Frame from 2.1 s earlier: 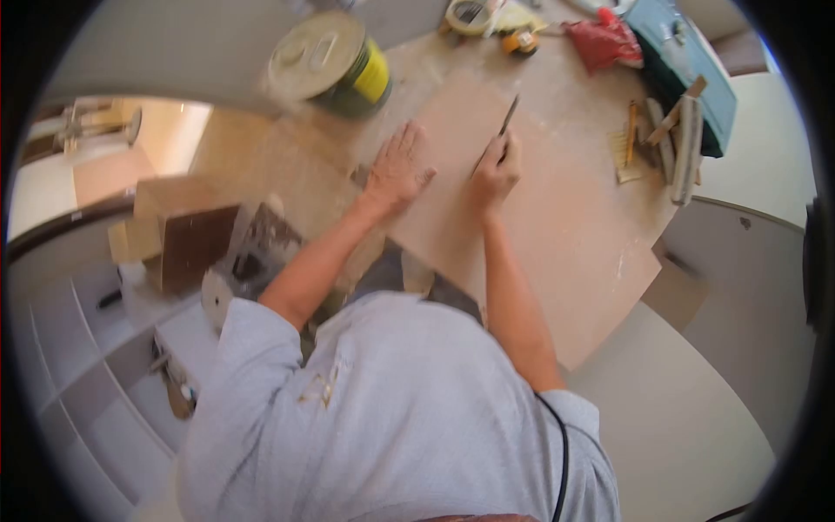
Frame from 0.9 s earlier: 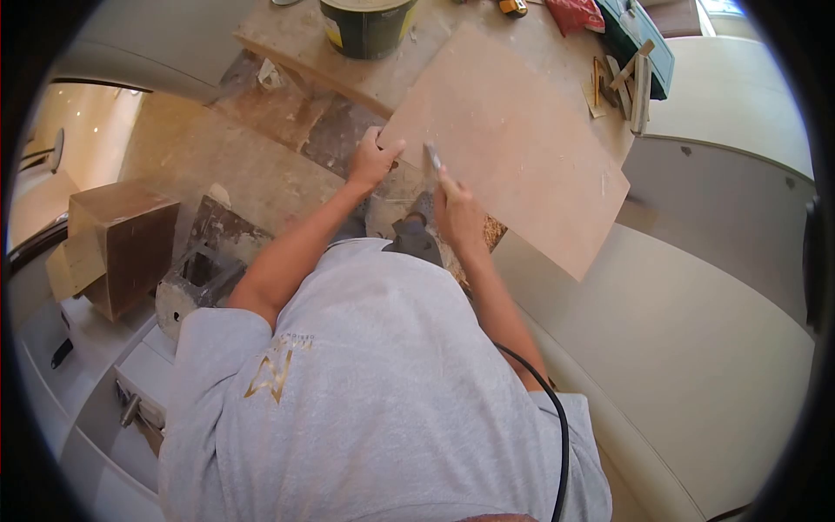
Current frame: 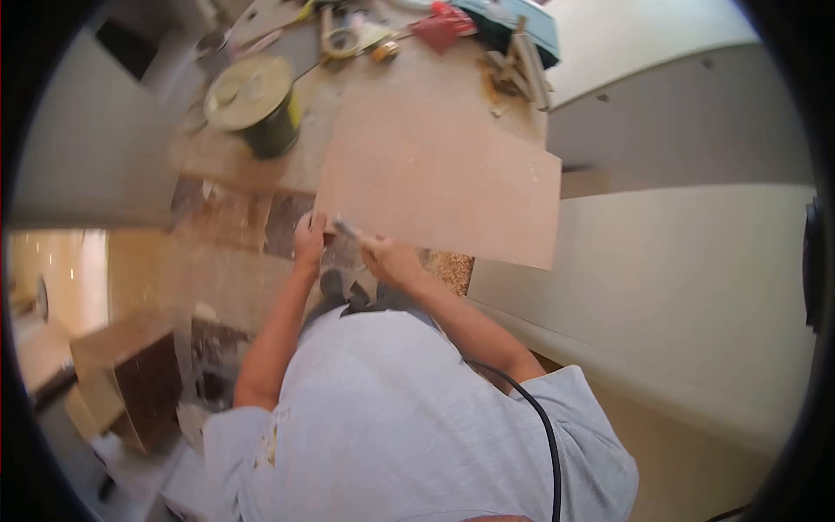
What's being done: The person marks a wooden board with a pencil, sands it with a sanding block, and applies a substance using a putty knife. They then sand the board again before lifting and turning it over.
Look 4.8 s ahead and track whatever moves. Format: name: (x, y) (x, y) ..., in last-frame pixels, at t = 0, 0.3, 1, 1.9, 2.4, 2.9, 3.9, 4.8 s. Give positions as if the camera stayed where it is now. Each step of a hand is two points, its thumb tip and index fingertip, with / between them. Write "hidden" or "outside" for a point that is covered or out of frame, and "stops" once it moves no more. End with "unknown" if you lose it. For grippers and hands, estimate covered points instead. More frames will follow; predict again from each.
plywood board: (437, 183) (448, 181) (441, 174) (439, 181) (450, 173) (463, 183) (485, 179) (478, 184)
dark-handled chisel: (356, 236) (455, 110) (464, 56) (471, 76) stops
long white sanding block: (532, 72) (532, 72) (532, 72) (543, 58) (556, 200) (632, 295) (555, 254) (558, 197)
left hand: (327, 210)/(326, 211) (342, 210)/(321, 209) (342, 208)/(326, 209) (335, 213)/(318, 215) (383, 174)/(351, 146) (547, 275)/(564, 257) (484, 220)/(495, 190) (428, 188)/(427, 153)
right hand: (370, 235)/(366, 222) (456, 119)/(458, 109) (459, 56)/(463, 57) (526, 62)/(542, 54) (543, 194)/(560, 190) (623, 286)/(636, 284) (560, 253)/(575, 244) (567, 183)/(555, 182)

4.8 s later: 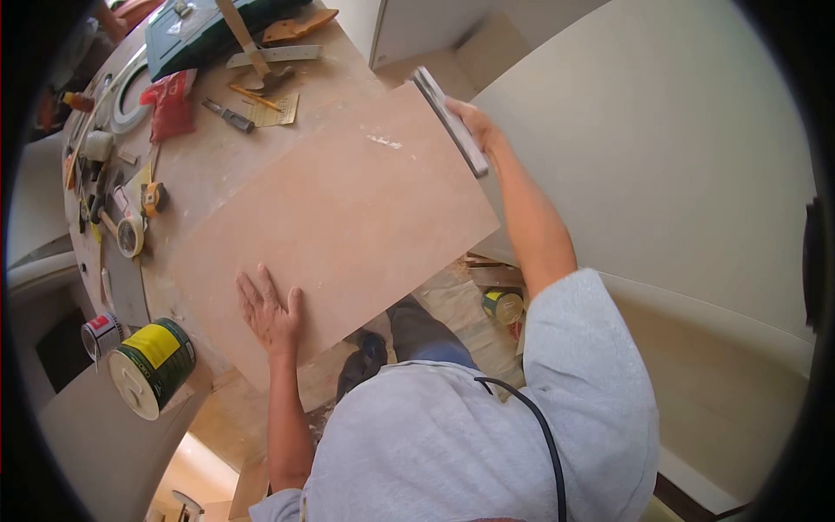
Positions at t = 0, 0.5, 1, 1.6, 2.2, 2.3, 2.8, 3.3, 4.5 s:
plywood board: (337, 222) (342, 220) (321, 236) (304, 258) (309, 261) (314, 249) (309, 256) (297, 264) (271, 289)
long white sanding block: (450, 121) (483, 188) (430, 146) (407, 155) (332, 279) (291, 352) (328, 303) (242, 233) (207, 295)
left hand: (295, 287)/(260, 263) (295, 288)/(261, 264) (283, 312)/(253, 292) (256, 345)/(227, 340) (255, 369)/(238, 369) (253, 368)/(250, 359) (249, 369)/(255, 361) (247, 371)/(252, 361) (250, 380)/(257, 369)
right hand: (443, 103)/(431, 109) (476, 171)/(475, 156) (390, 168)/(399, 149) (380, 175)/(398, 159) (321, 294)/(325, 272) (279, 353)/(270, 335) (329, 308)/(331, 282) (218, 238)/(224, 214) (199, 317)/(182, 301)

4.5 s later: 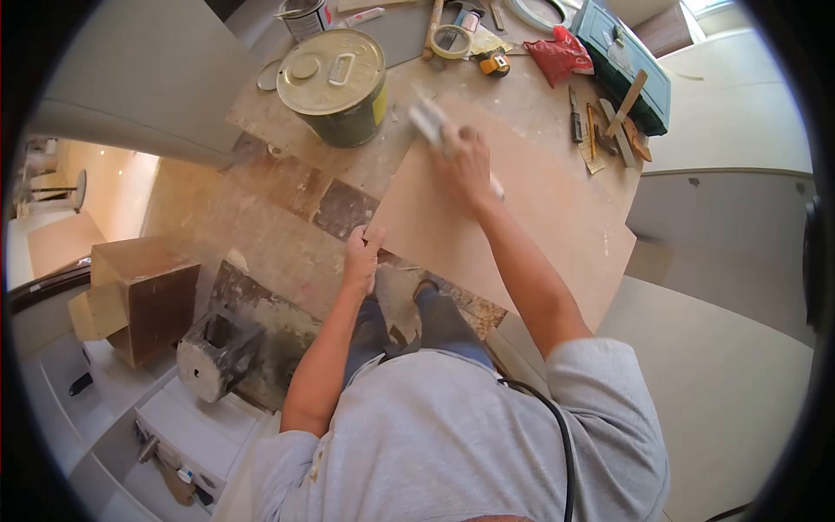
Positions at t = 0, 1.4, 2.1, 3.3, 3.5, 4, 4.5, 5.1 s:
plywood board: (502, 215) (480, 224) (485, 220) (496, 218) (495, 212) (499, 213) (500, 221) (510, 227)
long white sanding block: (457, 149) (503, 235) (514, 228) (448, 155) (442, 200) (461, 147) (492, 168) (607, 285)
left hand: (380, 222)/(381, 223) (316, 226)/(376, 229) (318, 228)/(374, 230) (374, 229)/(376, 231) (373, 231)/(376, 232) (373, 231)/(375, 230) (360, 232)/(374, 234) (371, 220)/(379, 226)
right hand: (434, 146)/(444, 123) (480, 236)/(489, 221) (502, 227)/(517, 222) (444, 156)/(451, 137) (437, 192)/(426, 168) (444, 156)/(443, 132) (471, 171)/(474, 154) (599, 272)/(604, 277)

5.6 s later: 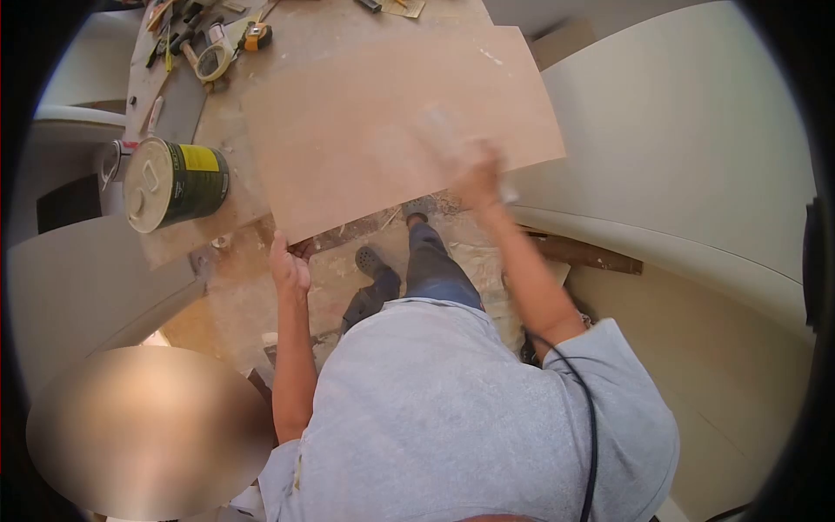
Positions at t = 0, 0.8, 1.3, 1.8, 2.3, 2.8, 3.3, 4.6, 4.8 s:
plywood board: (404, 120) (401, 112) (400, 116) (390, 124) (389, 121) (387, 121) (379, 120) (374, 123) (391, 120)
long white sanding block: (466, 157) (543, 131) (462, 51) (509, 41) (366, 78) (280, 127) (275, 131) (494, 123) (478, 118)
right hand: (445, 157)/(453, 145) (533, 127)/(553, 115) (443, 46)/(459, 38) (480, 36)/(500, 33) (339, 73)/(346, 58) (272, 129)/(278, 107) (266, 143)/(260, 126) (466, 120)/(474, 117) (456, 122)/(461, 118)

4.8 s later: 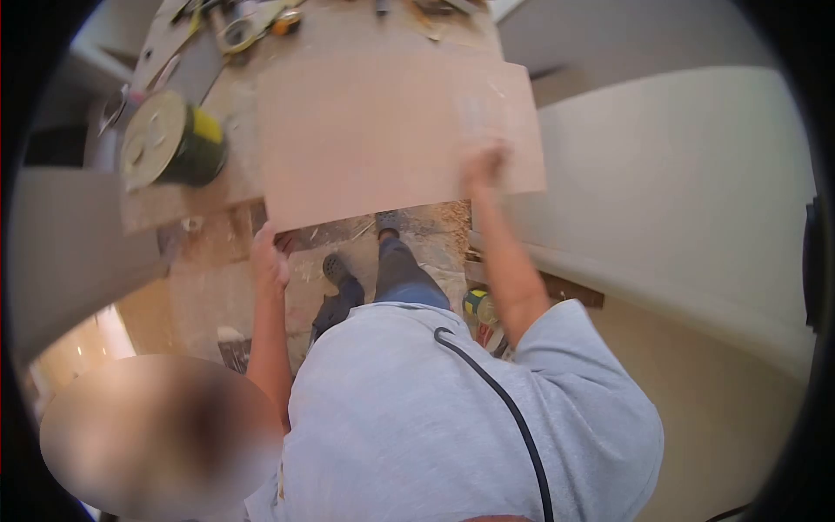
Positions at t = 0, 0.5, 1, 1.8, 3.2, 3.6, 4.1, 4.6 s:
plywood board: (398, 130) (408, 133) (394, 137) (399, 135) (375, 127) (373, 132) (373, 134) (406, 123)
long white sanding block: (479, 144) (550, 139) (541, 79) (543, 151) (441, 83) (281, 182) (289, 225) (352, 196)
left hand: (269, 219)/(277, 217) (273, 212)/(271, 212) (272, 213)/(270, 217) (274, 212)/(273, 216) (271, 214)/(274, 210) (244, 239)/(274, 220) (231, 254)/(273, 221) (255, 222)/(279, 216)
right hand: (458, 144)/(463, 141) (531, 142)/(548, 135) (520, 85)/(536, 76) (530, 154)/(545, 142) (425, 79)/(441, 66) (284, 182)/(273, 161) (295, 219)/(275, 199) (341, 194)/(328, 180)

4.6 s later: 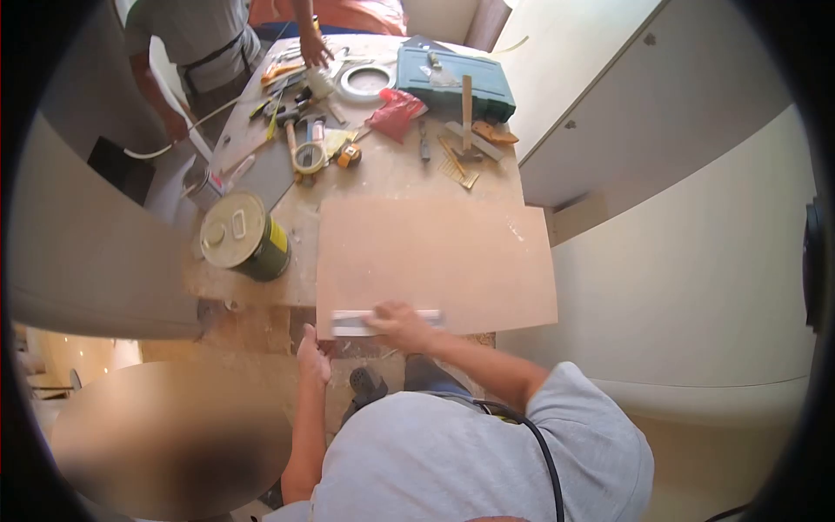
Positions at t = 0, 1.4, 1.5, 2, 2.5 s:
plywood board: (437, 264) (441, 272) (442, 274) (479, 240) (465, 175)
long white sanding block: (388, 321) hidden hidden hidden (503, 93)
left hand: (303, 324)/(324, 325) (318, 309)/(322, 314) (319, 310)/(319, 316) (311, 274)/(330, 277) (293, 192)/(274, 183)
right hand: (379, 318)/(370, 305) (563, 291)/(555, 305) (561, 294)/(553, 306) (630, 217)/(617, 209) (608, 156)/(596, 145)

